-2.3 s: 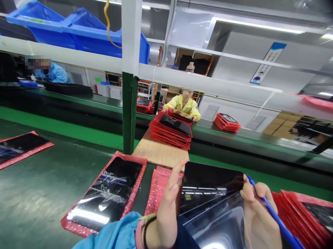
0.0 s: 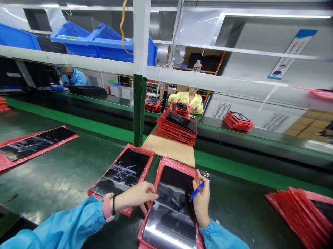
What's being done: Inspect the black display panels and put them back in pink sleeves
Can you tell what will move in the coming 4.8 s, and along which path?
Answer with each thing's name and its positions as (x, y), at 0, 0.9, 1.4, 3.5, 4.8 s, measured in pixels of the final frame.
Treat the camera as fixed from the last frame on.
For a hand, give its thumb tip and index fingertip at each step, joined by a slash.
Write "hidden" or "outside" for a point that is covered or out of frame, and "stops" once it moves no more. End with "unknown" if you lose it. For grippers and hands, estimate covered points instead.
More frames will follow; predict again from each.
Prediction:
black display panel: (172, 206) (175, 207) (164, 201) (123, 171) (123, 171)
pink bubble sleeve: (172, 205) (174, 206) (164, 201) (124, 169) (124, 169)
black display panel: hidden hidden (193, 228) (193, 228) (178, 199)
blue pen: (197, 191) (214, 179) (217, 179) (210, 226) (242, 231)
left hand: (161, 199)/(155, 197) (159, 219)/(151, 205) (155, 196)/(156, 187) unknown
right hand: (194, 179)/(198, 178) (208, 170)/(207, 167) (210, 171)/(209, 167) (188, 213)/(197, 227) (217, 200)/(207, 205)

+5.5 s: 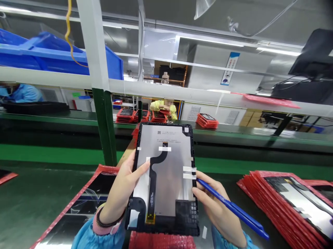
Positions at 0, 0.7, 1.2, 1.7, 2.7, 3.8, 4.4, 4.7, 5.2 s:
black display panel: (164, 178) (164, 177) (164, 177) (165, 178) (163, 170) (190, 173) (170, 170) (157, 157) (157, 170)
blue pen: (233, 208) (227, 202) (230, 201) (230, 197) (218, 188) hidden (213, 209) (194, 213) (214, 214)
left hand: (150, 159)/(148, 146) (152, 160)/(151, 148) (152, 160)/(151, 147) (152, 160)/(151, 147) (152, 156)/(151, 145) (158, 173)/(161, 176) (133, 152)/(134, 151) (120, 150)/(121, 150) (117, 149)/(118, 149)
right hand: (194, 189)/(191, 172) (187, 176)/(191, 187) (192, 176)/(192, 190) (192, 172)/(193, 188) (195, 166)/(193, 157) unknown

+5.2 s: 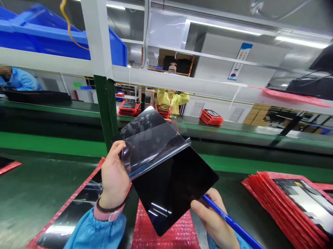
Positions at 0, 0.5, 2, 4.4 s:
black display panel: (164, 168) (158, 171) (174, 194) (206, 204)
blue pen: (232, 223) (256, 226) (217, 216) (255, 196)
left hand: (121, 144)/(122, 145) (122, 145)/(122, 147) (141, 159)/(150, 172) (179, 216)/(175, 180)
right hand: (194, 200)/(194, 189) (208, 192)/(199, 186) (188, 208)/(230, 176) (232, 184)/(243, 191)

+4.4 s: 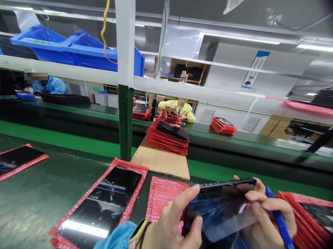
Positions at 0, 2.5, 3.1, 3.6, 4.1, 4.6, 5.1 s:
black display panel: (221, 218) (207, 217) (208, 216) (221, 221) (173, 231) (170, 232) (171, 234)
pink bubble sleeve: (164, 201) (164, 201) (164, 201) (164, 201) (164, 201) (164, 201) (178, 238)
blue pen: (278, 218) (266, 210) (268, 217) (287, 220) (245, 211) (217, 196) (212, 239)
left hand: (192, 226)/(189, 188) (183, 189)/(179, 157) (189, 200)/(191, 163) (203, 239)/(191, 167) (164, 193)/(163, 186) (156, 200)/(155, 189) (154, 222)/(147, 219)
right hand: (251, 200)/(264, 210) (232, 180)/(241, 183) (232, 185)/(246, 184) (252, 196)/(279, 190) (228, 191)/(231, 190) (203, 184)/(200, 181) (195, 213)/(195, 205)

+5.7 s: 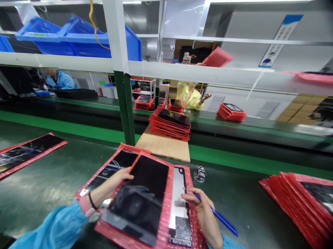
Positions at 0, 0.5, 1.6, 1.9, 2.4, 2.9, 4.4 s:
black display panel: (140, 197) (110, 178) (112, 174) stops
pink bubble sleeve: (140, 199) (110, 181) (111, 175) stops
black display panel: (178, 206) (178, 206) (178, 206) (176, 199) (176, 201) (178, 190) (203, 132)
blue pen: (217, 215) (203, 217) (203, 209) (203, 209) (214, 209) (218, 216) hidden
left hand: (136, 179)/(141, 170) (111, 161)/(112, 156) (152, 190)/(152, 184) (157, 187)/(153, 185) (164, 192)/(165, 177) (164, 175)/(163, 162) (172, 137)/(170, 142)
right hand: (201, 190)/(189, 189) (178, 206)/(190, 220) (183, 198)/(189, 211) (183, 199)/(188, 210) (200, 191)/(194, 201) (202, 191)/(195, 187) unknown

